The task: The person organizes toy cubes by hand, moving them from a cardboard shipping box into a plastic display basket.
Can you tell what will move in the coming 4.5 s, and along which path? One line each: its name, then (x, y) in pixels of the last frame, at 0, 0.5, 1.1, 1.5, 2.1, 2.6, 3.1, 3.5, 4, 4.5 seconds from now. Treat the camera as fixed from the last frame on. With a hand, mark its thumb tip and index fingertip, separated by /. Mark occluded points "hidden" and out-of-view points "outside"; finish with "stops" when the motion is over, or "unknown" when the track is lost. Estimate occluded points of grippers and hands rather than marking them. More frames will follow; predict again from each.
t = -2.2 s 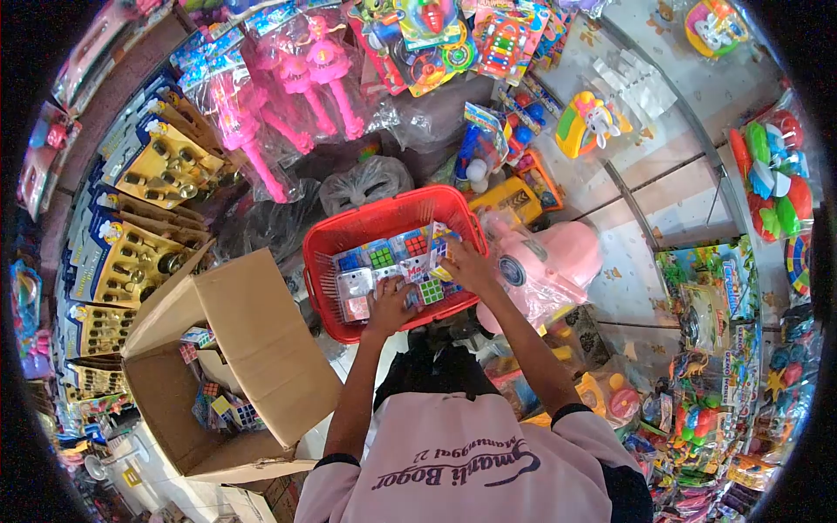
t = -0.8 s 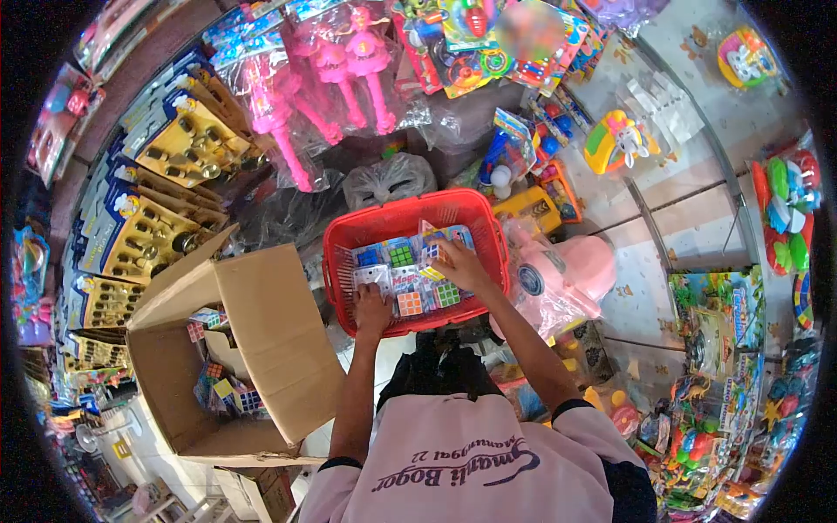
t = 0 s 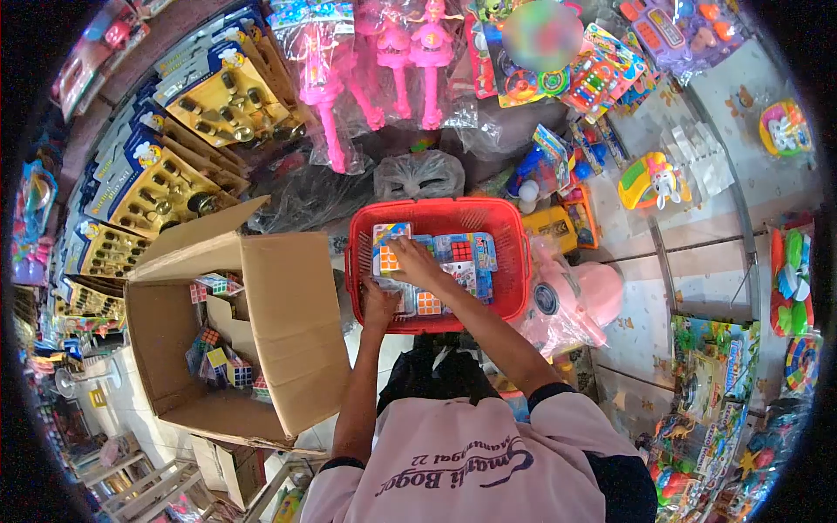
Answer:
left hand: (398, 291)/(374, 272) (401, 285)/(369, 258) (397, 269)/(378, 246) (382, 260)/(381, 247) (381, 271)/(371, 256) (395, 288)/(380, 265) (402, 299)/(380, 268) (401, 298)/(381, 270) (399, 299)/(387, 282) (405, 305)/(395, 289)
right hand: (394, 274)/(387, 241) (392, 267)/(391, 235) (401, 267)/(401, 235) (403, 267)/(396, 233) (384, 251)/(398, 221) (392, 255)/(388, 222) (393, 264)/(393, 231) (404, 260)/(409, 239) (401, 259)/(407, 249) (402, 261)/(410, 253)

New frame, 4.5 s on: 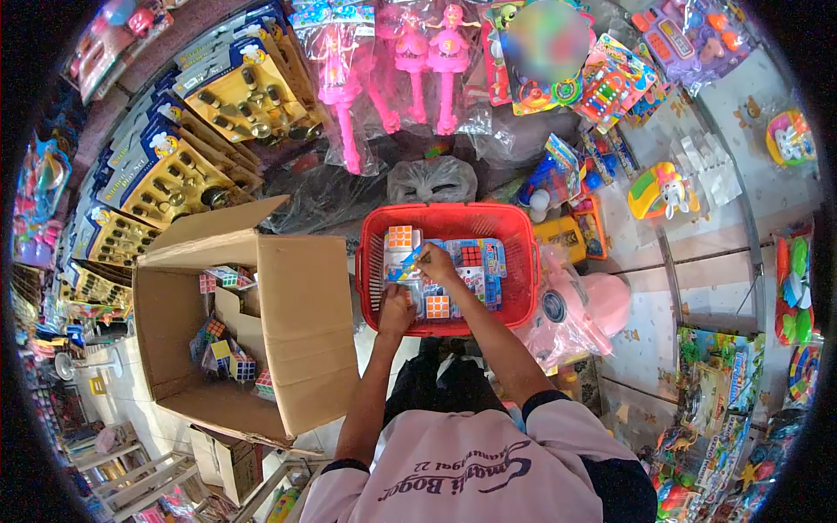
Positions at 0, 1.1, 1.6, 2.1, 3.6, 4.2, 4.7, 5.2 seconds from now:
packaged puzzle cube, green face: hidden hidden hidden (279, 342) (279, 342) (269, 345) (238, 327) (211, 301)
left hand: (413, 308)/(404, 290) (443, 390)/(443, 383) (392, 431)/(390, 429) (367, 441)/(366, 436) (214, 360)/(216, 341) (246, 358)/(252, 324) (227, 332)/(231, 307) (199, 298)/(204, 294)
right hand: (413, 264)/(420, 256) (474, 381)/(476, 379) (472, 426)/(472, 432) (428, 423)/(433, 419) (259, 361)/(265, 342) (262, 335)/(271, 329) (224, 293)/(239, 294) (262, 287)/(256, 275)

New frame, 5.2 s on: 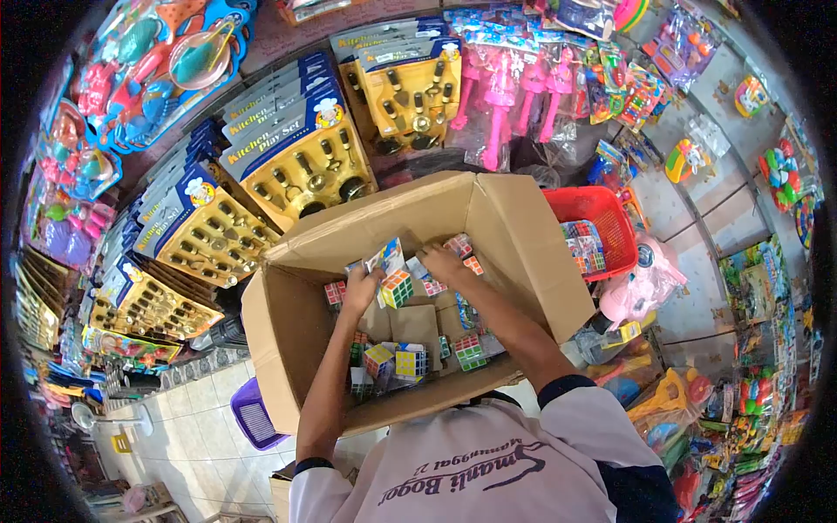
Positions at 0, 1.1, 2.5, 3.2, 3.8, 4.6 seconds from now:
packaged puzzle cube, green face: (390, 277) (413, 285) (651, 342) (640, 251) (562, 220) (549, 246)
packaged puzzle cube, green face: (422, 271) (520, 339) (666, 335) (667, 245) (602, 211) (561, 214)
left hand: (380, 272)/(382, 270) (396, 274)/(413, 269) (668, 332)/(660, 324) (662, 223)/(647, 236) (565, 195)/(562, 200) (549, 220)/(543, 227)
right hand: (433, 267)/(423, 257) (572, 340)/(566, 330) (685, 357)/(702, 331) (673, 251)/(683, 223) (611, 215)/(611, 197) (561, 213)/(566, 201)

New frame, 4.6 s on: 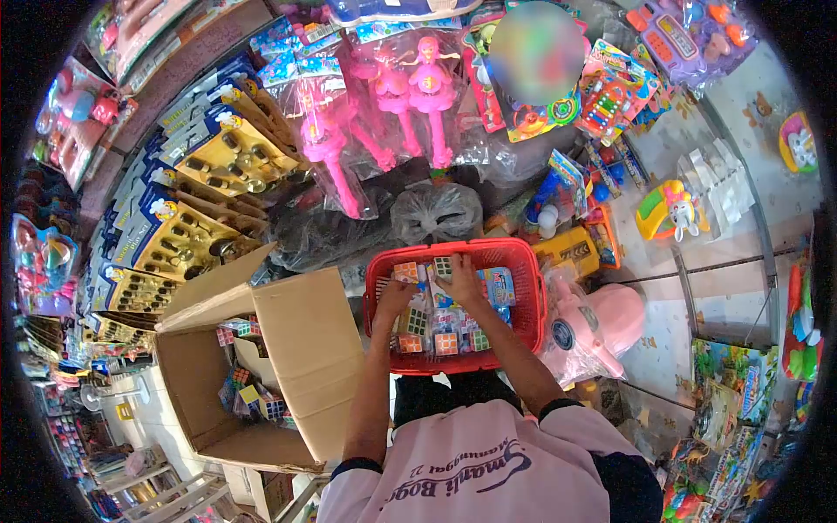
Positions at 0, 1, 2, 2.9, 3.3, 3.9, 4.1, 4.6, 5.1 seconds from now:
packaged puzzle cube, green face: (415, 315) (408, 316) (479, 297) (507, 279) (483, 276) (477, 272) stops
left hand: (415, 287)/(413, 290) (409, 284)/(410, 290) (473, 265)/(484, 265) (468, 271)/(466, 266) (461, 307)/(459, 287) (461, 312)/(459, 281) (463, 315)/(458, 284) (462, 312)/(455, 282) (462, 315)/(465, 286)
right hand: (436, 277)/(454, 257) (441, 287)/(448, 272) (477, 323)/(478, 287) (497, 285)/(511, 252) (475, 271)/(497, 250) (473, 280)/(493, 250) (486, 297)/(494, 274) (490, 295)/(492, 288) (488, 289)/(495, 277)

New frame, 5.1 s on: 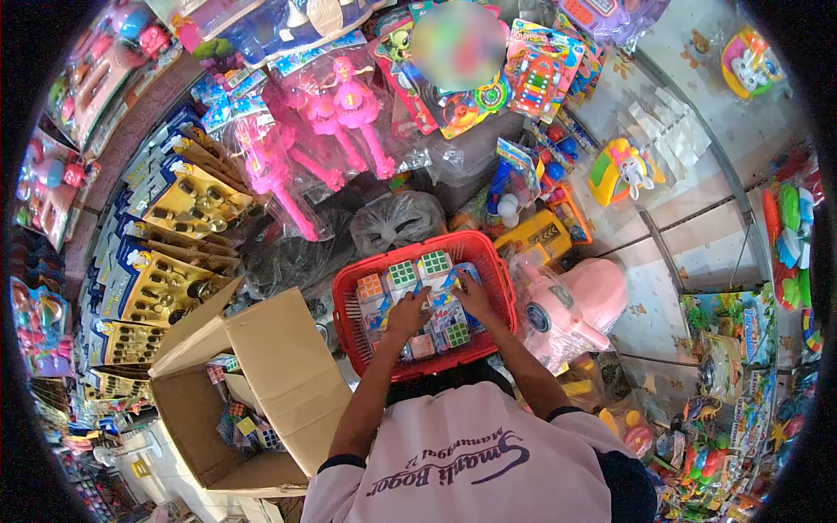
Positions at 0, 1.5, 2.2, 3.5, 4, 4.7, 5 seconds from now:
left hand: (430, 316)/(427, 287) (411, 440)/(404, 433) (410, 448)/(407, 445) (284, 503)/(286, 499) (199, 484)/(201, 479) (215, 386)/(209, 375) (224, 365)/(218, 352)
right hand: (453, 287)/(458, 273) (486, 458)/(486, 457) (480, 449)/(478, 445) (367, 478)/(371, 473) outside/(283, 518) (233, 397)/(237, 376) (231, 364)/(233, 347)

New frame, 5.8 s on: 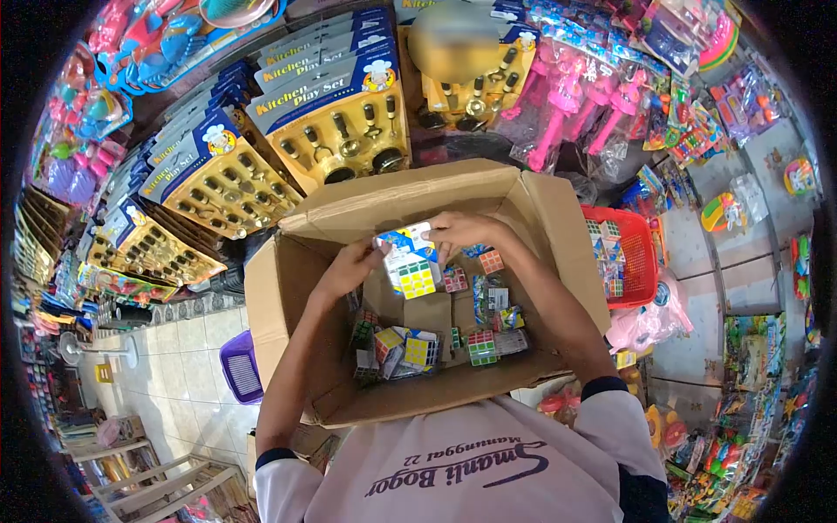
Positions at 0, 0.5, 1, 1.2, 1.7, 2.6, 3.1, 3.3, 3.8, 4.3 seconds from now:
packaged puzzle cube, yellow face: (411, 261) (366, 291) (359, 281) (358, 281) (365, 282) (537, 431) (607, 464) (621, 452) (669, 387) (675, 328)
packaged puzzle cube, yellow face: (418, 350) (418, 350) (415, 353) (419, 347) (467, 336) (588, 426) (626, 468) (631, 464) (661, 408) (669, 354)
left hand: (388, 251)/(389, 243) (359, 274)/(368, 278) (349, 264)/(360, 268) (348, 263)/(359, 268) (348, 267)/(360, 269) (529, 422)/(526, 367) (599, 460)/(610, 456) (617, 451)/(621, 444) (671, 383)/(661, 388) (675, 330)/(669, 330)
right hand: (424, 236)/(428, 244) (420, 319)/(415, 313) (422, 342)/(428, 335) (424, 336)/(430, 329) (502, 352)/(494, 332) (606, 448)/(598, 421) (635, 486)/(630, 461) (639, 479)/(634, 459) (677, 416)/(664, 401) (681, 358)/(668, 344)

